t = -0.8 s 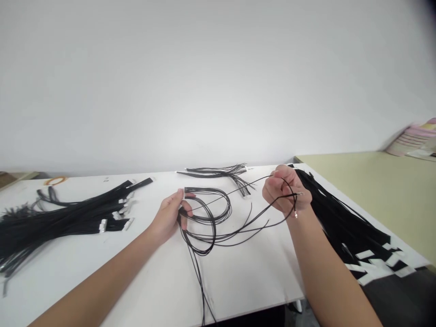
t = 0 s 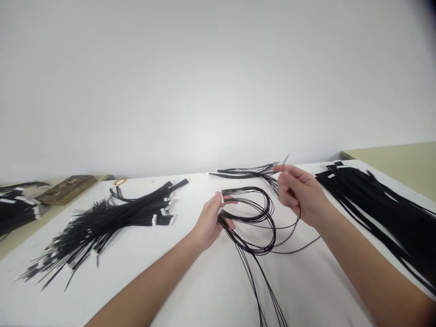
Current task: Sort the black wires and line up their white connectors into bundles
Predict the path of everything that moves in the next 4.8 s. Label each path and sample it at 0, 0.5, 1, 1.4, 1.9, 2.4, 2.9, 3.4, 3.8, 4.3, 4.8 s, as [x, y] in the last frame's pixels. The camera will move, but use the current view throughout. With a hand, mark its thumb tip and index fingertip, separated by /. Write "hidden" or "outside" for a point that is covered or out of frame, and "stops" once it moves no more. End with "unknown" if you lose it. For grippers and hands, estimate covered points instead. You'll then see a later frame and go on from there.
black wire harness with white connectors: [249, 221] [251, 228] [254, 233] [255, 234] [252, 233] [254, 235] [252, 230] [237, 202] [244, 203] [247, 207] [250, 212]
left hand: [219, 192]/[230, 198] [226, 198]/[239, 206] [231, 202]/[244, 212] [232, 203]/[244, 214] [232, 203]/[242, 218] [234, 204]/[248, 215] [226, 197]/[238, 206] [204, 187]/[216, 190] [207, 190]/[220, 195] [208, 195]/[226, 203] [215, 198]/[231, 207]
right hand: [280, 174]/[275, 173] [249, 207]/[248, 212] [249, 211]/[248, 219] [248, 213]/[248, 221] [251, 210]/[248, 217] [252, 211]/[249, 217] [252, 201]/[251, 194] [246, 202]/[253, 211] [235, 222]/[231, 224] [233, 231]/[231, 230] [236, 229]/[236, 230]

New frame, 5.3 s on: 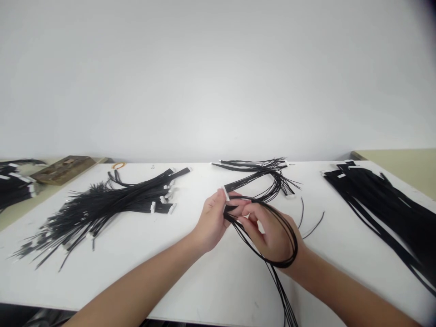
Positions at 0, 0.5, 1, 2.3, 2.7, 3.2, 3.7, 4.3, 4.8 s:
black wire harness with white connectors: [258, 202] [257, 202] [262, 222] [259, 223] [260, 223] [261, 220] [259, 222] [259, 231] [258, 232]
left hand: [221, 188]/[237, 196] [219, 183]/[229, 190] [228, 189]/[240, 200] [225, 187]/[240, 199] [227, 189]/[243, 202] [231, 190]/[243, 207] [230, 190]/[244, 201] [234, 193]/[249, 206] [237, 194]/[247, 210]
right hand: [246, 219]/[245, 220] [313, 172]/[305, 172] [329, 156]/[318, 150] [267, 201]/[267, 202] [270, 201]/[270, 204] [272, 201]/[272, 205] [269, 199]/[268, 201] [260, 207]/[257, 209] [260, 207]/[257, 210]

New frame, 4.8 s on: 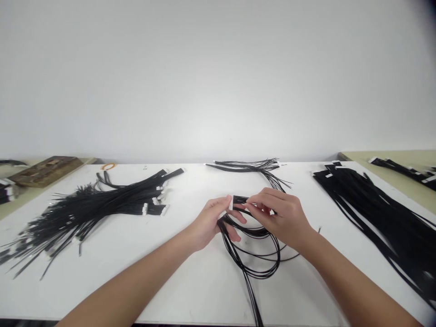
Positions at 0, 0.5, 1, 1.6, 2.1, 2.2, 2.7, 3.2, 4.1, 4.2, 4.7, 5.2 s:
black wire harness with white connectors: [251, 232] [248, 218] [240, 192] [243, 193] [245, 197] [246, 198] [243, 199] [240, 195] [233, 191] [235, 192] [237, 196] [239, 199]
left hand: [230, 195]/[241, 210] [222, 186]/[232, 196] [203, 179]/[215, 183] [208, 181]/[220, 186] [213, 183]/[224, 187] [213, 184]/[224, 188] [212, 181]/[222, 185] [207, 176]/[218, 181] [203, 172]/[212, 177] [203, 172]/[213, 177] [207, 175]/[215, 179] [209, 177]/[219, 181]
right hand: [252, 207]/[250, 210] [267, 190]/[263, 182] [239, 211]/[239, 216] [237, 217]/[241, 227] [239, 216]/[239, 221] [239, 215]/[236, 217] [259, 197]/[256, 198] [270, 192]/[266, 191] [354, 174]/[342, 184] [356, 174]/[345, 178] [394, 192]/[325, 148] [333, 152]/[317, 148]

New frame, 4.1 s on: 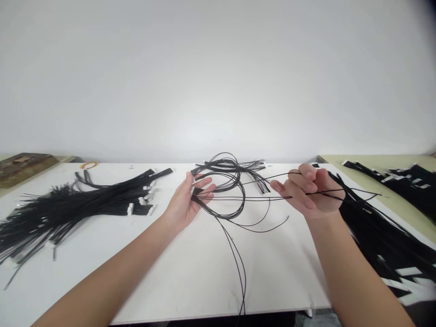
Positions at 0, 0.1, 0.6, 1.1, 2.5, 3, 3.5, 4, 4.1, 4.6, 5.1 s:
black wire harness with white connectors: [219, 189] [221, 190] [223, 193] [225, 197] [231, 221] [232, 223] [233, 226] [234, 228] [233, 228] [231, 225] [231, 224]
left hand: [191, 171]/[200, 177] [191, 172]/[201, 177] [195, 174]/[203, 178] [197, 176]/[207, 180] [213, 188]/[225, 198] [213, 188]/[225, 200] [215, 190]/[228, 203] [214, 190]/[228, 203] [214, 189]/[228, 203] [212, 188]/[225, 200] [212, 189]/[227, 198]
right hand: [319, 172]/[310, 181] [321, 172]/[312, 175] [346, 186]/[297, 150] [305, 154]/[292, 150] [236, 201]/[233, 202] [238, 201]/[236, 205] [241, 197]/[238, 199] [240, 197]/[237, 198] [240, 197]/[237, 198] [238, 201]/[234, 203] [238, 202]/[237, 205]

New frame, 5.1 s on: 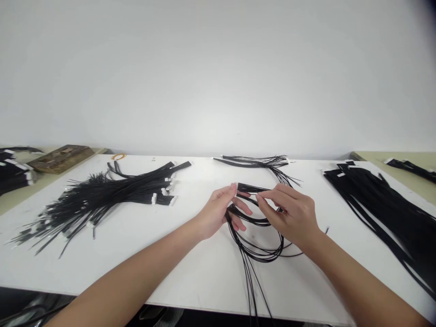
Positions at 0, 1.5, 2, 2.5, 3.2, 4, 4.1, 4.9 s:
black wire harness with white connectors: [255, 221] [257, 221] [245, 190] [256, 193] [260, 196] [261, 204] [261, 205] [259, 208]
left hand: [235, 183]/[249, 193] [238, 185]/[248, 195] [209, 167]/[222, 169] [218, 173]/[232, 180] [226, 179]/[241, 187] [229, 178]/[242, 188] [228, 178]/[242, 187] [225, 176]/[239, 184]
right hand: [263, 198]/[262, 201] [259, 196]/[259, 199] [272, 186]/[273, 200] [241, 215]/[241, 223] [247, 212]/[253, 221] [279, 197]/[277, 198] [297, 182]/[295, 184] [320, 159]/[306, 159]

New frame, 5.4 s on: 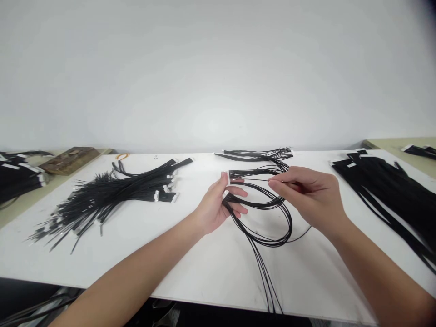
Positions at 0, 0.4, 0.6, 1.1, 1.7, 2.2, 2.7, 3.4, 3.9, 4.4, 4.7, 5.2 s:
black wire harness with white connectors: [259, 205] [260, 207] [259, 207] [259, 206] [256, 206] [258, 208] [259, 211] [260, 215] [261, 218] [255, 196] [254, 188] [259, 190]
left hand: [226, 171]/[241, 181] [229, 172]/[244, 183] [229, 172]/[244, 183] [228, 173]/[243, 185] [226, 172]/[242, 182] [228, 174]/[243, 185] [235, 179]/[250, 190] [240, 184]/[252, 195] [245, 187]/[249, 201] [218, 167]/[233, 173] [215, 167]/[229, 170] [222, 171]/[238, 177]
right hand: [274, 184]/[273, 187] [271, 185]/[270, 188] [271, 184]/[271, 188] [274, 188]/[272, 193] [268, 195]/[267, 198] [272, 187]/[269, 192] [263, 192]/[260, 192] [261, 194]/[264, 203] [258, 196]/[263, 206] [285, 168]/[290, 166] [259, 195]/[266, 199] [245, 212]/[243, 213]

